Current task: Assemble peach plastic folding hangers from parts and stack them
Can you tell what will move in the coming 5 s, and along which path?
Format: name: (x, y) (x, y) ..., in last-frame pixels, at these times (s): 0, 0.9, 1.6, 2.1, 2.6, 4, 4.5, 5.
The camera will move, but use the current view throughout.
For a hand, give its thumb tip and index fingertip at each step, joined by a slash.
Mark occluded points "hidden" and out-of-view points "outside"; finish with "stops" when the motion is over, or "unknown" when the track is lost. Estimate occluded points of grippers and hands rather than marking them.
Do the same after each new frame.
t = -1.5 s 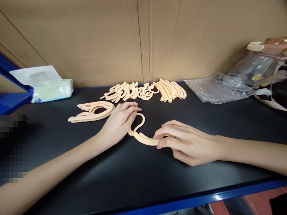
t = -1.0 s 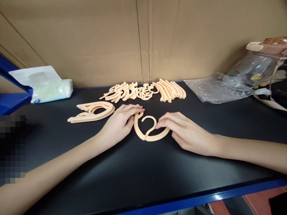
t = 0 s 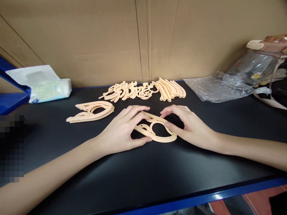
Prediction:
peach folding hanger: (156, 127) (150, 117) (148, 118) (95, 98) (88, 104) (92, 105) stops
left hand: (150, 137)/(150, 121) (149, 130)/(147, 109) (147, 130)/(146, 106) (94, 112)/(94, 92) (86, 115)/(87, 100) (91, 115)/(90, 98) (90, 112)/(88, 93) (144, 130)/(148, 114)
right hand: (167, 123)/(162, 118) (165, 115)/(165, 102) (166, 115)/(164, 105) (167, 113)/(164, 108) (166, 115)/(162, 111) (165, 118)/(161, 115) unknown

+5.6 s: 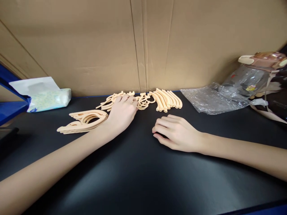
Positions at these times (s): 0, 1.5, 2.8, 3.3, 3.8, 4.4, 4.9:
peach hanger hook: hidden (143, 139) (143, 146) stops
peach notched hanger end piece: hidden hidden hidden hidden (130, 105) (132, 129) (132, 130)
left hand: (135, 106)/(136, 105) (143, 143)/(145, 148) (133, 122)/(132, 106) (136, 121)/(132, 110) (135, 122)/(134, 110) (131, 122)/(135, 119) (134, 120)/(130, 106)
right hand: (155, 133)/(156, 134) (158, 126)/(159, 130) (157, 129)/(157, 134) stops

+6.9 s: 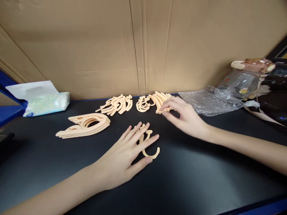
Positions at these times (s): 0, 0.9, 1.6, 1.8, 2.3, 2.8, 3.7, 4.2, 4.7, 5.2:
peach curved hanger arm: hidden hidden (161, 143) (156, 149) (157, 154) stops
peach curved hanger arm: hidden hidden hidden hidden hidden (172, 105) (153, 122) (165, 132) (165, 147) (166, 146)
left hand: (149, 159)/(158, 137) (148, 159)/(157, 140) (151, 159)/(151, 140) (152, 159)/(152, 141) (151, 160)/(152, 139) (150, 159)/(158, 138) (132, 127)/(137, 121) (135, 130)/(138, 121) (137, 131)/(138, 121) (138, 132)/(140, 122)

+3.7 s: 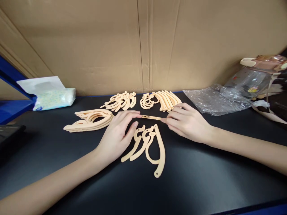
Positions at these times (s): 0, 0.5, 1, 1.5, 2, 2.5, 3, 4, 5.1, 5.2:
peach hanger hook: (148, 150) (148, 150) (148, 150) (148, 150) (148, 150) (148, 150) (154, 150) (156, 125) (161, 114) (162, 112)
peach curved hanger arm: (161, 150) (161, 150) (161, 150) (161, 150) (161, 150) (159, 144) (161, 130) stops
peach curved hanger arm: (158, 119) (169, 129) (169, 143) (170, 142) (167, 146) (164, 142) (166, 130) (174, 138) stops
left hand: (137, 123)/(142, 117) (140, 125)/(142, 117) (142, 127)/(142, 117) (143, 128)/(144, 118) (141, 126)/(145, 120) (141, 136)/(154, 134) (139, 133)/(150, 136) (144, 131)/(145, 131) (148, 133)/(155, 123) (147, 132)/(155, 123)
right hand: (168, 121)/(164, 121) (182, 140)/(179, 146) (183, 177)/(169, 167) (180, 183)/(163, 172) (175, 192)/(166, 187) (170, 175)/(170, 176) (168, 151)/(167, 153) (167, 122)/(165, 124) (162, 129)/(159, 128) (162, 126)/(160, 125)

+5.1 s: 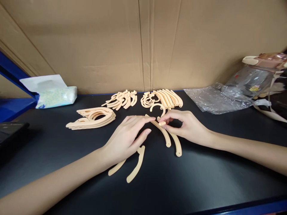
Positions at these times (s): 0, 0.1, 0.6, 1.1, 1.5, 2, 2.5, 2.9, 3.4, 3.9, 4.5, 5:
peach hanger hook: (162, 111) (162, 110) (168, 103) (165, 104) (163, 106) (161, 108) (157, 112) (155, 114) (155, 117) (162, 112) (157, 114) (159, 117)
peach curved hanger arm: (161, 129) (161, 129) (149, 127) (140, 121) (135, 125) (133, 125) (136, 127) stops
left hand: (149, 131)/(156, 121) (148, 129)/(156, 121) (142, 127)/(149, 124) (143, 125)/(147, 122) (143, 124)/(141, 126) (136, 123)/(142, 125) (149, 131)/(147, 135) (149, 132)/(149, 136) (151, 133)/(150, 135) stops
right hand: (162, 126)/(160, 126) (163, 124)/(160, 123) (165, 119)/(159, 116) (164, 121)/(158, 121) (164, 121)/(158, 122) (163, 124)/(157, 124) (159, 128)/(157, 126) (159, 131)/(158, 129) (160, 132)/(157, 131) (160, 130)/(157, 128) (159, 130)/(157, 127) (158, 133)/(157, 132)

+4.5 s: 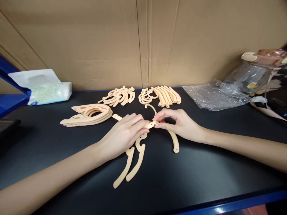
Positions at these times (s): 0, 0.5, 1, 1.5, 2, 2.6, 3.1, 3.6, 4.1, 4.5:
peach hanger hook: (154, 110) (157, 114) (156, 108) (149, 104) (145, 104) (147, 107) (150, 108) stops
peach curved hanger arm: (134, 125) (134, 125) (132, 125) (121, 126) (120, 127) (119, 128) (121, 128) (121, 127) stops
peach curved hanger arm: (172, 134) (172, 134) (172, 134) (169, 133) (161, 131) (161, 125) stops
left hand: (147, 129)/(149, 129) (148, 130)/(149, 130) (146, 129)/(149, 124) (139, 123)/(142, 118) (141, 120)/(141, 123) (144, 120)/(143, 128) (146, 122)/(149, 123) (145, 123)/(149, 126) (146, 123)/(149, 122) (145, 124)/(148, 123)
right hand: (156, 127)/(154, 124) (155, 130)/(153, 129) (158, 127)/(152, 120) (170, 128)/(162, 136) (161, 135)/(163, 135) (159, 128)/(156, 128) (158, 128)/(155, 126) (159, 125)/(155, 124) stops

